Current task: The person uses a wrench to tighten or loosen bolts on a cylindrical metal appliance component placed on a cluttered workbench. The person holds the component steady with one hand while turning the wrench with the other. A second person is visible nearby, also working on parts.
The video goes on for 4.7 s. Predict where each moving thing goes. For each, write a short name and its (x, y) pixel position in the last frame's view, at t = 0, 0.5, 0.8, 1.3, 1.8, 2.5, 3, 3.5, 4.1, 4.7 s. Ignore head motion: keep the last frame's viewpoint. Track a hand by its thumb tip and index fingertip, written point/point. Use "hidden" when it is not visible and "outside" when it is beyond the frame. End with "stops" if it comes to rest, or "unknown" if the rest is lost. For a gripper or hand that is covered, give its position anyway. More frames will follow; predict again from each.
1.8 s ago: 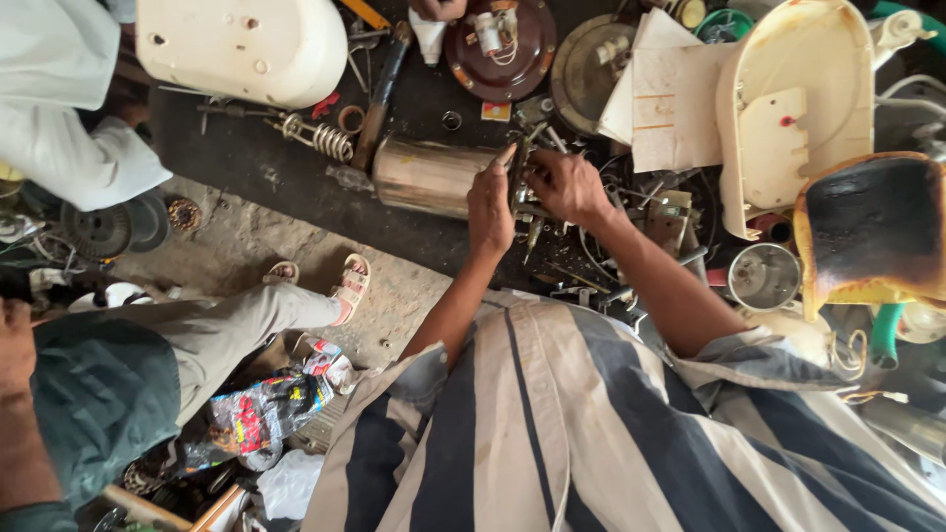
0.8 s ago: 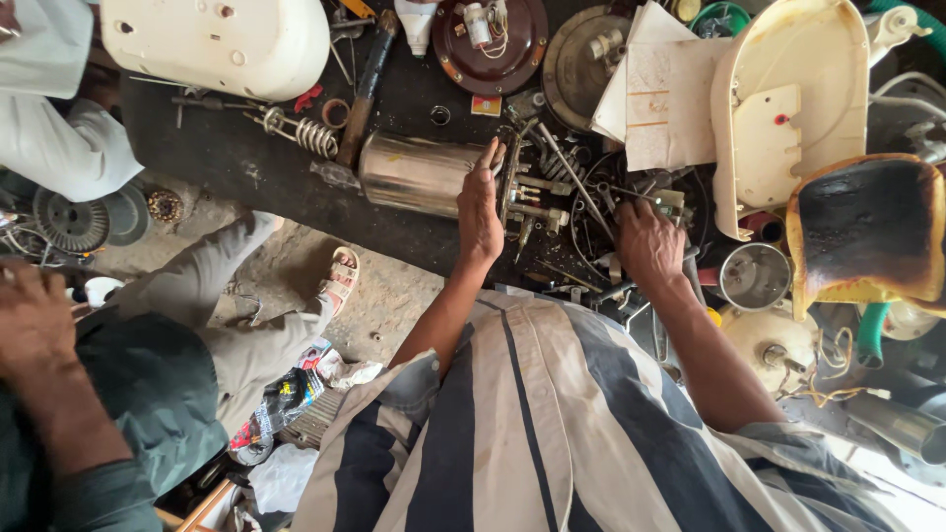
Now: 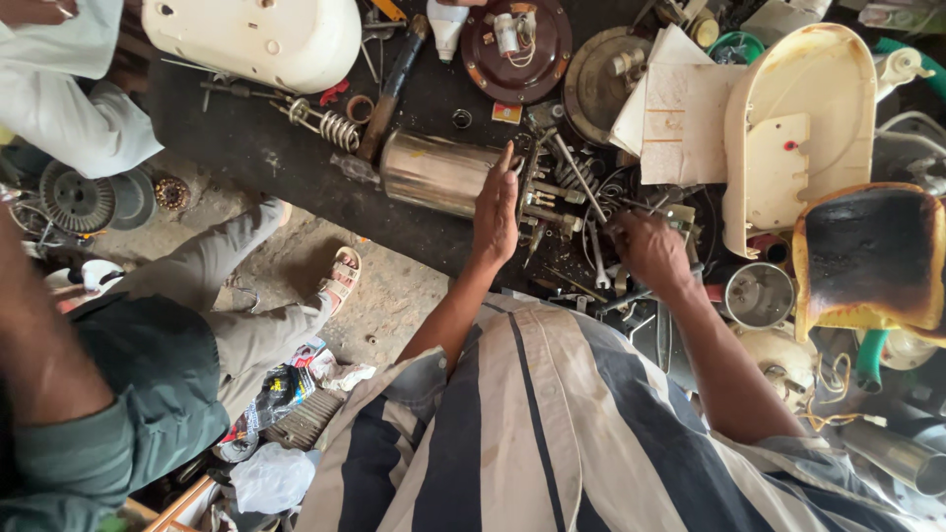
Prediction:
small metal wrench: (597, 257) (604, 259) (615, 232) (581, 216) (545, 221) (561, 203) (575, 131) (589, 125) (559, 196) (570, 126)
left hand: (508, 174)/(508, 142) (508, 175)/(507, 142) (508, 174)/(507, 141) (510, 171)/(507, 139) (511, 171)/(510, 137) (515, 188)/(510, 139) (523, 191)/(513, 139) (522, 180)/(509, 134) stops
right hand: (617, 230)/(616, 225) (606, 264)/(603, 263) (629, 243)/(624, 230) (587, 208)/(581, 205) (541, 222)/(545, 210) (553, 200)/(557, 194) (580, 102)/(571, 120) (597, 100)/(584, 120) (570, 198)/(561, 185) (575, 95)/(568, 118)

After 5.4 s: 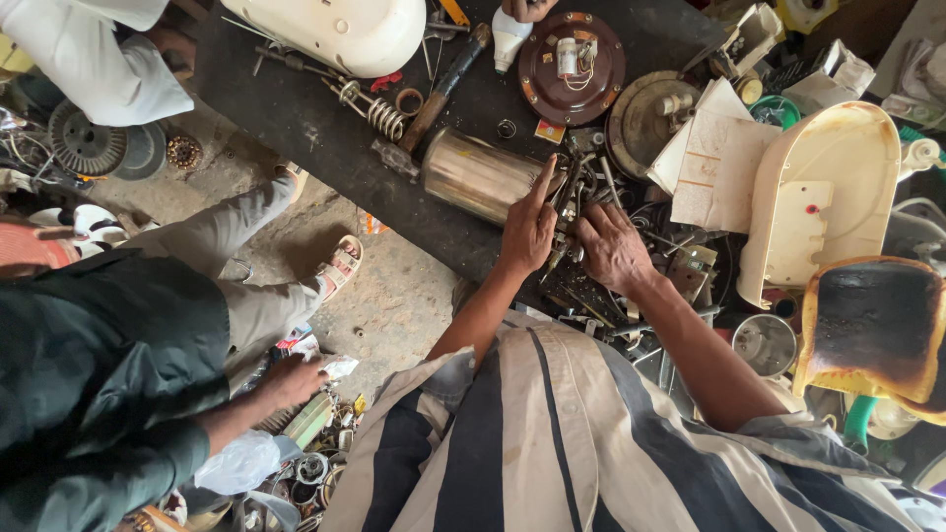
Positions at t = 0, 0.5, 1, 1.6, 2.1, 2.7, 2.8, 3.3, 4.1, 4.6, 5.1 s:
small metal wrench: (573, 236) (588, 219) (611, 152) (612, 201) (601, 172) (583, 238) (579, 242) (599, 202) (584, 237) (588, 228) (606, 155)
right hand: (572, 239)/(579, 224) (586, 221)/(588, 205) (618, 136)/(602, 159) (608, 196)/(600, 201) (619, 145)/(603, 167) (580, 228)/(583, 223) (582, 241)/(582, 228) (602, 193)/(595, 198) (579, 236)/(588, 228) (580, 234)/(589, 217) (614, 128)/(600, 147)

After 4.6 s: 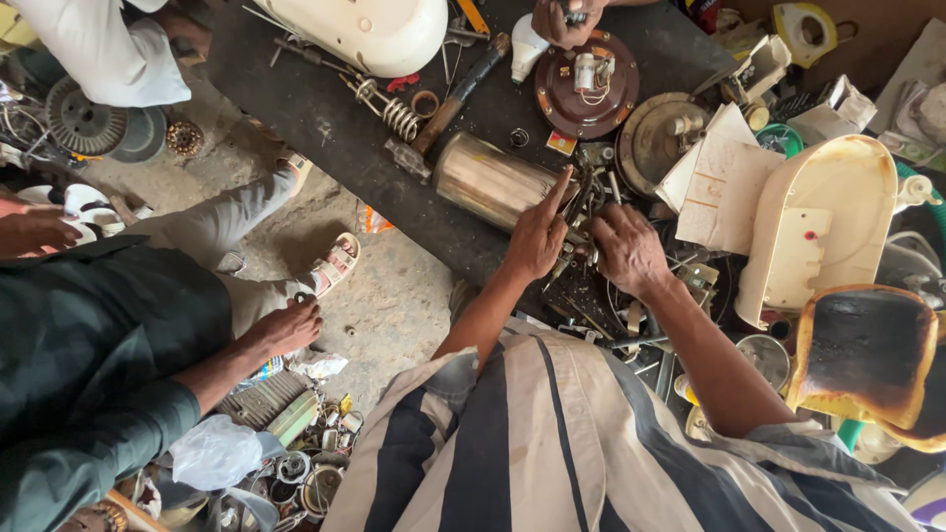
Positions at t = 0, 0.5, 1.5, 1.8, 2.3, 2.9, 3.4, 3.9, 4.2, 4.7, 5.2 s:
small metal wrench: (590, 241) (610, 170) (591, 246) (600, 233) (611, 160) (598, 240) (601, 224) (602, 218) (615, 182) (605, 178) (597, 235)
right hand: (582, 246)/(591, 230) (620, 145)/(605, 162) (584, 240)/(592, 231) (594, 224)/(599, 218) (630, 135)/(614, 149) (594, 234)/(600, 226) (591, 222)/(596, 213) (599, 224)/(593, 204) (614, 186)/(606, 179) (619, 156)/(610, 159) (589, 230)/(594, 223)

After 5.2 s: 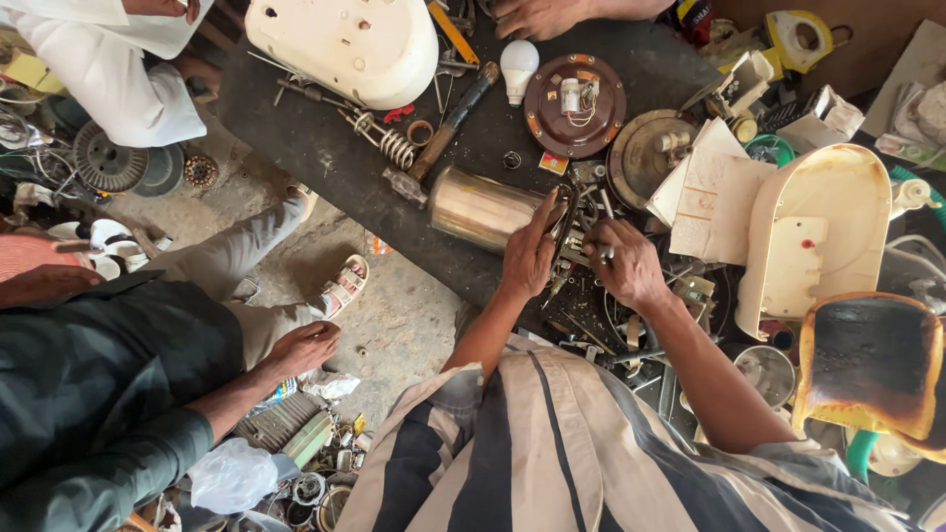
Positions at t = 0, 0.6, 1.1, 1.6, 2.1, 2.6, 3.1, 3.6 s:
small metal wrench: (596, 250) (595, 233) (602, 216) (624, 214) (589, 281) (594, 255) (593, 256) (598, 251)
left hand: (549, 231)/(551, 187) (548, 230)/(552, 186) (553, 223)/(553, 184) (548, 255)/(548, 220) (547, 243)/(550, 201) (552, 230)/(555, 191) stops
right hand: (588, 245)/(592, 239) (588, 231)/(591, 224) (601, 212)/(602, 218) (622, 205)/(627, 216) (578, 269)/(584, 264) (586, 247)/(595, 246) (588, 246)/(592, 244) (591, 244)/(592, 235)

